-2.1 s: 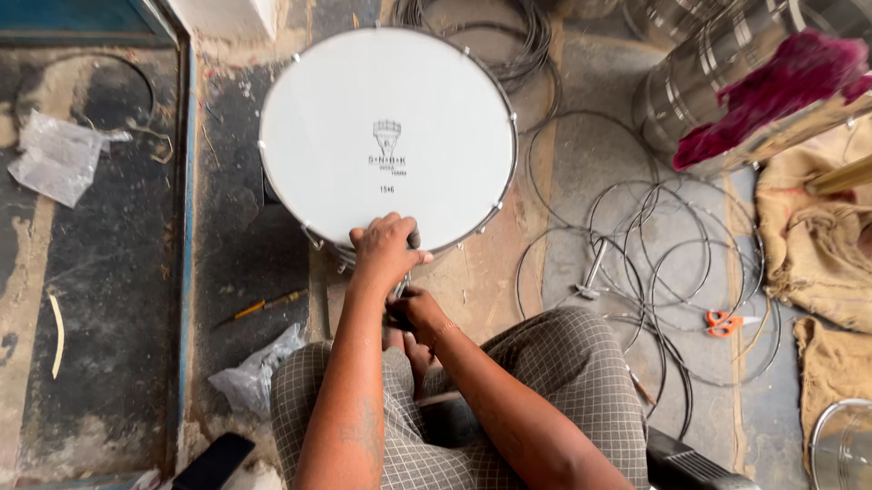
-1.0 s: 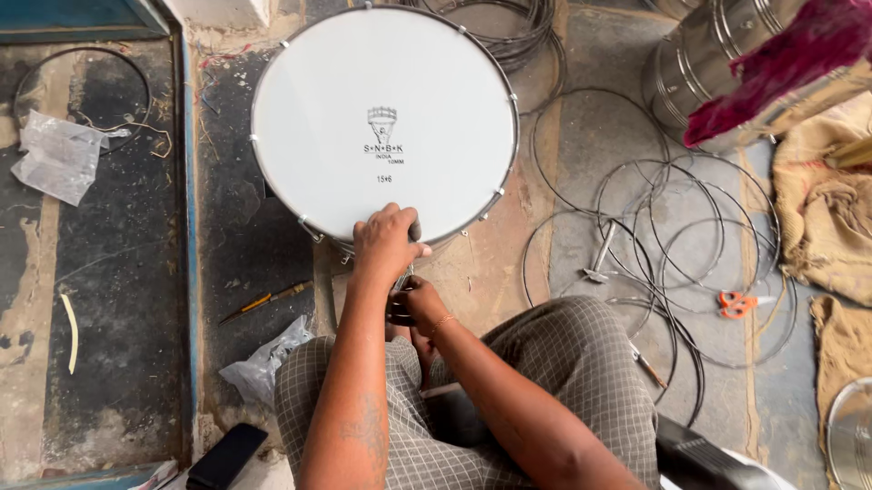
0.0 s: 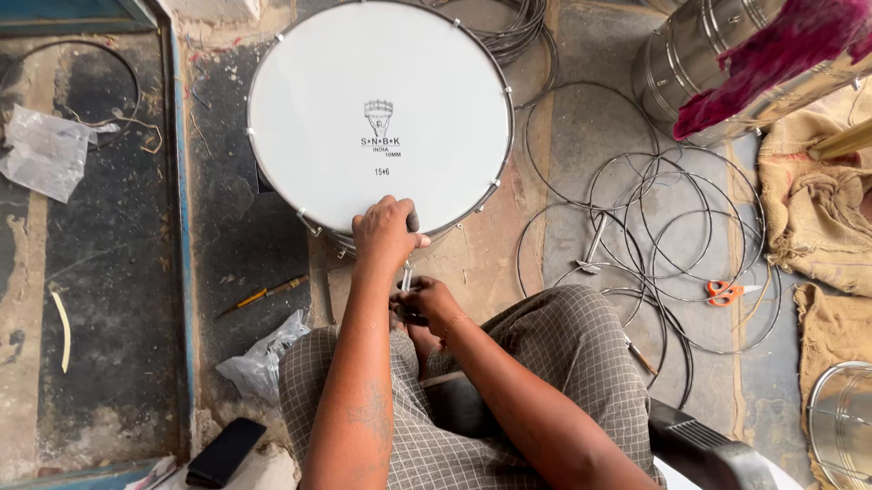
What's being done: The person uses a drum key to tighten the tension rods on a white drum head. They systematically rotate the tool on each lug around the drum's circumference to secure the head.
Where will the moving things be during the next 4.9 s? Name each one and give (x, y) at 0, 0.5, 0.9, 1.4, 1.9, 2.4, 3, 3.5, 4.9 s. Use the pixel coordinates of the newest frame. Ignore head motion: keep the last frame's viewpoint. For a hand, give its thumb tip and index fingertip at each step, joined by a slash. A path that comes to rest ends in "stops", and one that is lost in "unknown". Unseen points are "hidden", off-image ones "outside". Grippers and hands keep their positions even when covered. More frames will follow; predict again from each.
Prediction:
small metal wrench (drum key): (406, 279) (422, 263) (429, 275) (407, 270) (441, 265) (408, 271) (440, 268) (412, 270) (436, 253)
right hand: (402, 293)/(401, 288) (426, 264)/(423, 270) (428, 294)/(431, 287) (395, 275)/(395, 270) (446, 281)/(449, 274) (393, 270)/(391, 262) (446, 293)/(450, 284) (398, 271)/(396, 263) (445, 255)/(450, 263)

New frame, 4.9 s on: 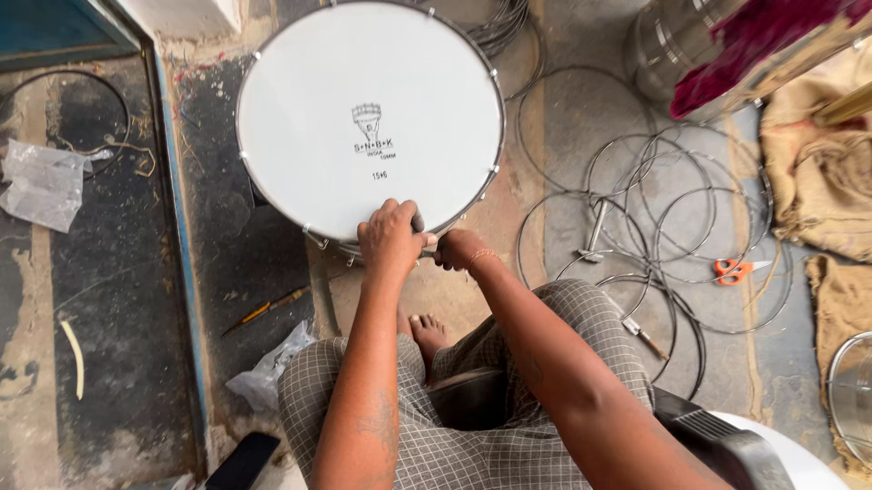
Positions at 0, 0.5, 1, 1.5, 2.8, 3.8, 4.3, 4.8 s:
small metal wrench (drum key): (432, 253) (486, 208) (530, 147) (410, 272) (394, 265) (398, 279) (387, 270) (420, 248)
left hand: (434, 239)/(413, 228) (283, 184)/(264, 195) (357, 238)/(346, 249) (418, 241)/(402, 233) (414, 242)/(397, 235) stops
right hand: (440, 255)/(447, 262) (462, 213)/(470, 228) (511, 155)/(517, 152) (405, 297)/(407, 297) (380, 270)/(378, 272) (387, 295)/(390, 294) (378, 278)/(380, 271) (432, 253)/(439, 256)

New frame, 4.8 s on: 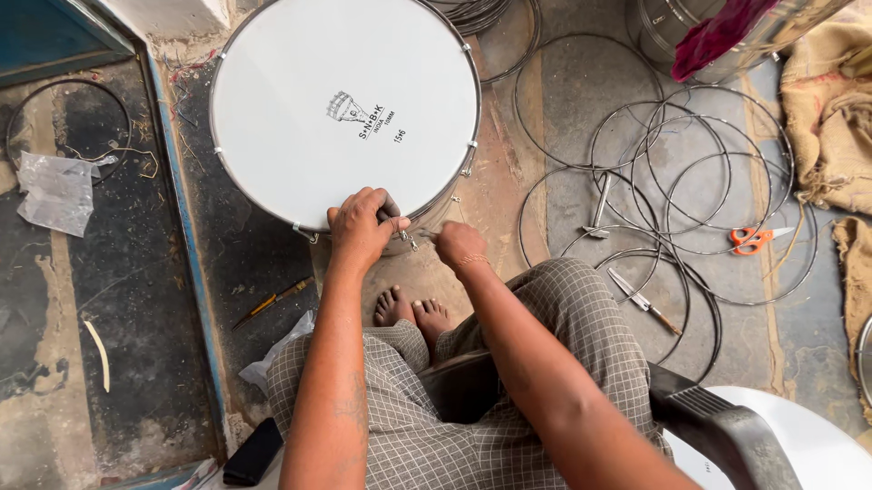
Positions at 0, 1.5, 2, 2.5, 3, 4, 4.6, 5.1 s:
small metal wrench (drum key): (426, 235) (406, 264) (403, 247) (420, 256) (400, 247) (405, 258) (417, 252) (410, 264)
right hand: (439, 240)/(446, 243) (403, 278)/(401, 273) (392, 253)/(391, 258) (421, 284)/(428, 277) (389, 257)/(386, 253) (399, 272)/(397, 273) (422, 261)/(433, 268) (403, 274)/(401, 275)

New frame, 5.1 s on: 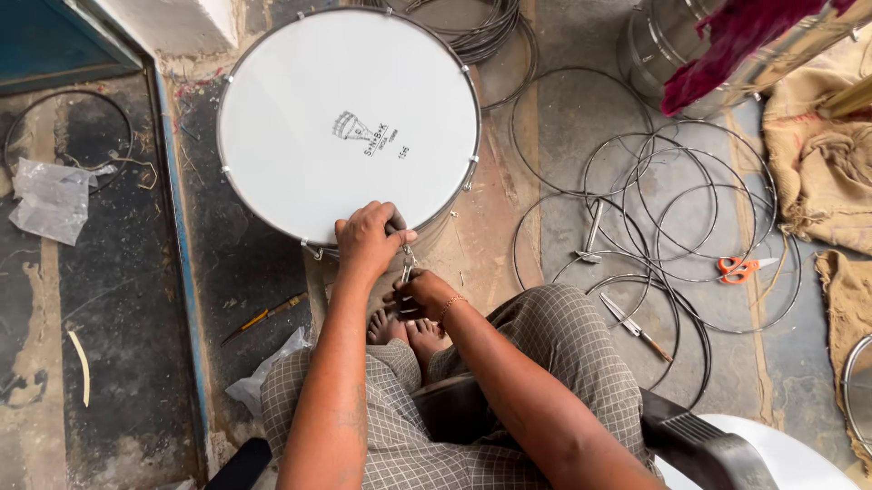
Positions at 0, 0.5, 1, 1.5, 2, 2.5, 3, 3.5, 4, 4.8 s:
steel drum with white head: (349, 129) (349, 129) (349, 129) (349, 129) (349, 129) (349, 129) (349, 129) (349, 129) (370, 115) (347, 119)
small metal wrench (drum key): (406, 271) (390, 268) (396, 266) (424, 253) (415, 267) (402, 261) (414, 257) (449, 258) (476, 195) (412, 266)
left hand: (415, 235)/(395, 231) (413, 234)/(394, 231) (416, 236)/(397, 232) (418, 233)/(398, 228) (420, 232)/(399, 226) (419, 229)/(399, 225) (421, 227)/(400, 222) (415, 209)/(400, 203) (290, 200)/(282, 209) (409, 234)/(390, 222)
right hand: (398, 281)/(397, 282) (383, 270)/(382, 267) (389, 266)/(384, 267) (428, 262)/(429, 270) (406, 279)/(405, 280) (394, 274)/(392, 267) (412, 260)/(404, 266) (457, 266)/(464, 272) (458, 197)/(464, 204) (403, 280)/(403, 281)

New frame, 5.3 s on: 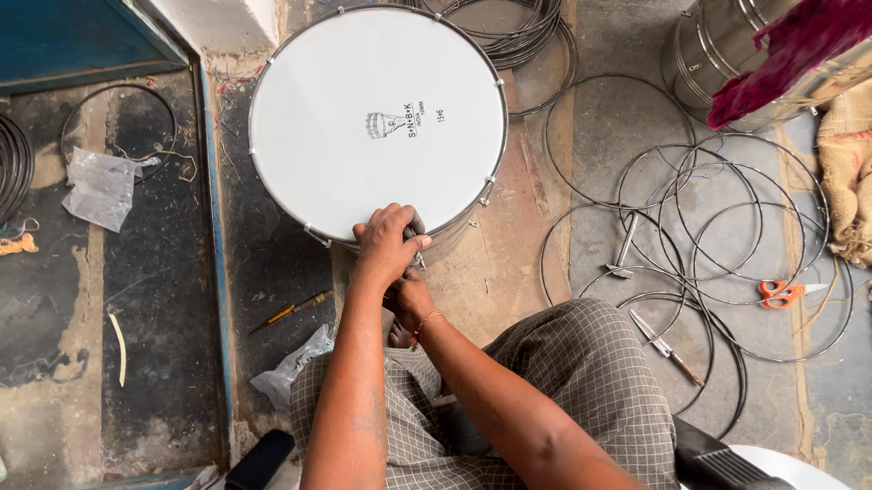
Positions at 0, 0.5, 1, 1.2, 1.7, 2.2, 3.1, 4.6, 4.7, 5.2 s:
small metal wrench (drum key): (411, 269) (432, 254) (410, 275) (413, 266) (440, 254) (417, 277) (444, 263) (412, 273) (414, 272) (459, 267)
right hand: (387, 274)/(383, 268) (439, 254)/(449, 263) (395, 287)/(398, 280) (389, 272)/(393, 261) (449, 264)/(458, 269) (409, 294)/(410, 288) (447, 277)/(455, 286) (398, 276)/(400, 267) (401, 277)/(399, 266) (466, 285)/(469, 284)

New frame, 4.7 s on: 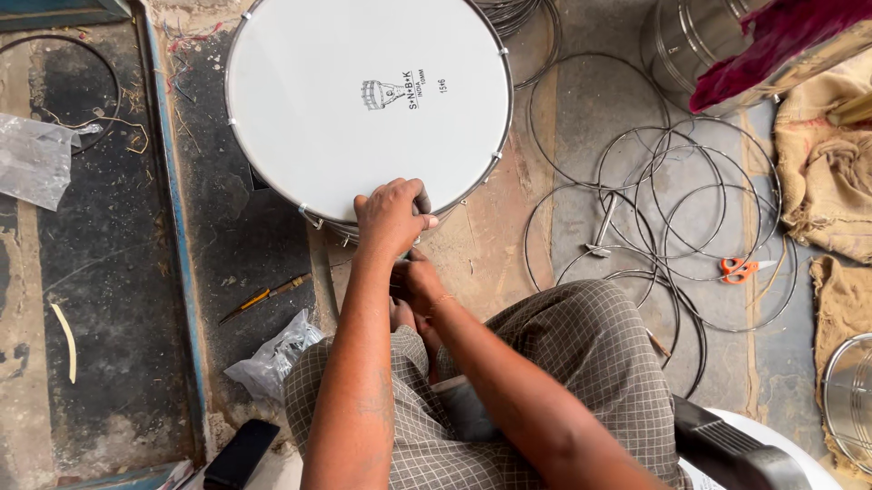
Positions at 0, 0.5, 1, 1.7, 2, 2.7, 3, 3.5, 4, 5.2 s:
small metal wrench (drum key): (403, 260) (447, 254) (501, 256) (417, 265) (412, 263) (413, 270) (404, 265) (405, 261) (418, 266) (406, 269)
left hand: (436, 224)/(421, 211) (437, 219)/(424, 205) (468, 210)/(466, 203) (437, 213)/(431, 200) (437, 228)/(411, 215) (436, 225)/(408, 215) (428, 226)/(406, 218) stops
right hand: (390, 265)/(387, 254) (455, 272)/(457, 271) (501, 259)/(505, 263) (411, 271)/(408, 271) (404, 263)/(395, 253) (411, 282)/(411, 279) (384, 267)/(380, 260) (392, 257)/(385, 253) (420, 277)/(412, 276) (400, 277)/(398, 274)

